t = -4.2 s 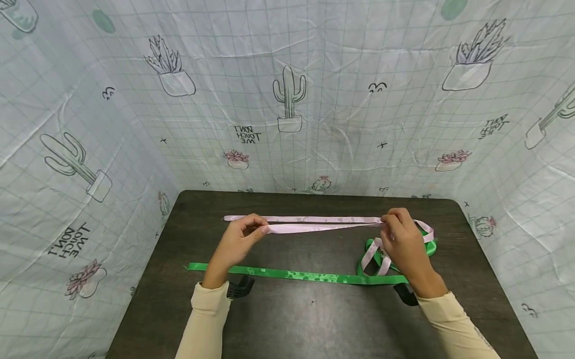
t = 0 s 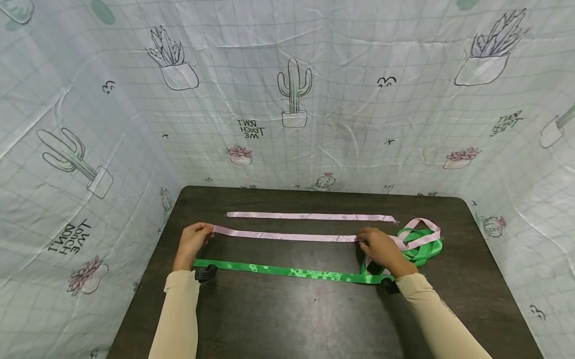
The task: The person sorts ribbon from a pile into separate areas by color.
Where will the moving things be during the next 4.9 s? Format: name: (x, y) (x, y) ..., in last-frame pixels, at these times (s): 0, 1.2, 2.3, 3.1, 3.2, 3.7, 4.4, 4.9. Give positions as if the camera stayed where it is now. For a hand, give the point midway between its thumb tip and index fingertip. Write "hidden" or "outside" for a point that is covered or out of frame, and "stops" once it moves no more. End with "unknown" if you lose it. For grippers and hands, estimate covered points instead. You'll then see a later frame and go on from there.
short pink ribbon: (292, 236) (299, 224) stops
long pink ribbon: (409, 239) (409, 239) (406, 239) (425, 229) (430, 228) hidden (439, 245) (423, 240)
left hand: (223, 226) (236, 219) (253, 224) (288, 240) (291, 240) (327, 245) (341, 250) (363, 249)
right hand: (367, 240) (386, 229) (406, 244) (425, 226) (425, 224) (417, 218) (416, 213) (409, 213)

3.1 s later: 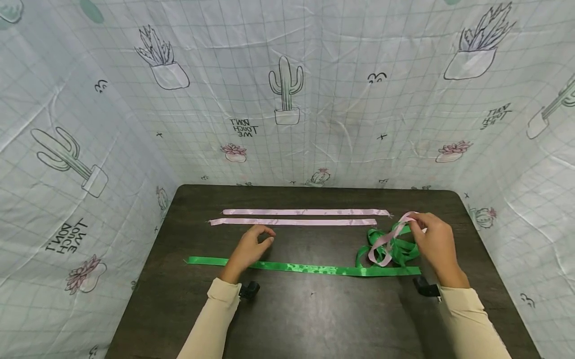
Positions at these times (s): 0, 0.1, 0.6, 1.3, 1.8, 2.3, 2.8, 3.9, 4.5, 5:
long pink ribbon: (402, 222) (403, 219) (399, 215) (397, 211) (391, 209) (393, 208) (398, 220) (389, 229) (337, 224) (312, 223)
left hand: (284, 236) (287, 237) (323, 240) (336, 244) (358, 243) (369, 256) (336, 243) (258, 226) (214, 216) (188, 218)
right hand: (418, 219) (418, 217) (409, 212) (407, 207) (400, 206) (401, 206) (409, 220) (433, 231) (440, 228) (438, 226)

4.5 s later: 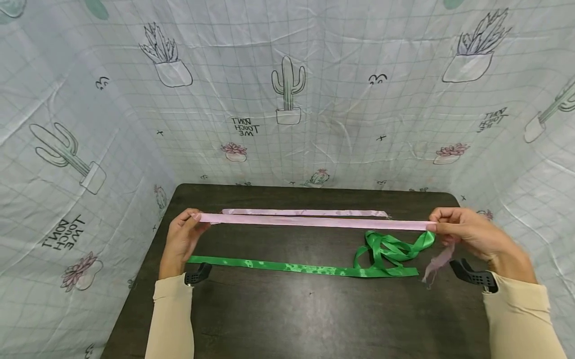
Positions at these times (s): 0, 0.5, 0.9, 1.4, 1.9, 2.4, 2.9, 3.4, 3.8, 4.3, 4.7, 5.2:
long pink ribbon: (337, 222) (312, 221) (302, 221) (296, 219) (289, 223) (290, 229) (291, 230) (294, 231) (296, 231) stops
left hand: (213, 215) (187, 216) (175, 220) (170, 223) (176, 223) (187, 224) (190, 222) (190, 223) (186, 226) (190, 228) (214, 232) (240, 238)
right hand: (439, 228) (437, 227) (438, 225) (433, 211) unknown

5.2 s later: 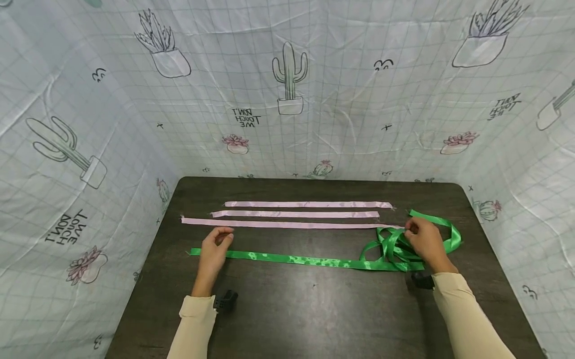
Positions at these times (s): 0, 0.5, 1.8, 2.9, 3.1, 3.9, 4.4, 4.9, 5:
green satin ribbon: (396, 245) (405, 221) (371, 221) (361, 223) (351, 219) (328, 226) (314, 227) (310, 242) (310, 246)
left hand: (244, 231) (290, 234) (369, 236) (319, 223) (304, 219) (266, 218) (237, 222) (225, 235) (225, 238)
right hand: (414, 230) (424, 215) (387, 216) (394, 222) (401, 223) (416, 234) (423, 235) (428, 249) (428, 253)

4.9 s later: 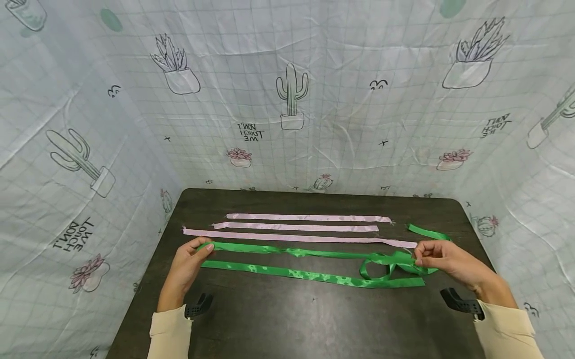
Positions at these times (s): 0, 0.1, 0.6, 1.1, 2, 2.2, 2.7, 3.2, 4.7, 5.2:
green satin ribbon: (310, 253) (310, 257) (309, 267) (310, 279) (308, 291) (309, 290) (308, 290) (308, 292) (315, 289) (315, 289)
long green satin ribbon: (402, 263) (402, 263) (402, 263) (402, 263) (402, 263) (402, 263) (402, 263) (402, 263) (397, 251) (405, 221)
left hand: (226, 245) (226, 249) (222, 257) (220, 270) (216, 279) (216, 278) (213, 278) (209, 278) (276, 263) (294, 261)
right hand: (427, 262) (426, 266) (425, 271) (426, 281) (415, 298) (415, 298) (417, 297) (423, 297) (403, 252) (407, 232)

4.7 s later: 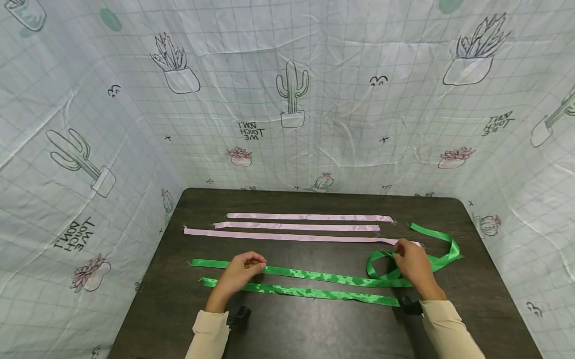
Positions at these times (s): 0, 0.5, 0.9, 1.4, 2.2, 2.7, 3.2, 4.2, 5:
long green satin ribbon: (397, 256) (400, 236) (394, 231) (378, 231) (373, 227) (378, 227) (376, 229) (361, 228) (338, 232)
left hand: (276, 263) (295, 261) (327, 262) (357, 258) (378, 254) (367, 248) (357, 242) (313, 229) (269, 229)
right hand: (404, 252) (408, 232) (404, 227) (390, 227) (385, 223) (394, 222) (404, 221) (429, 218) (435, 224)

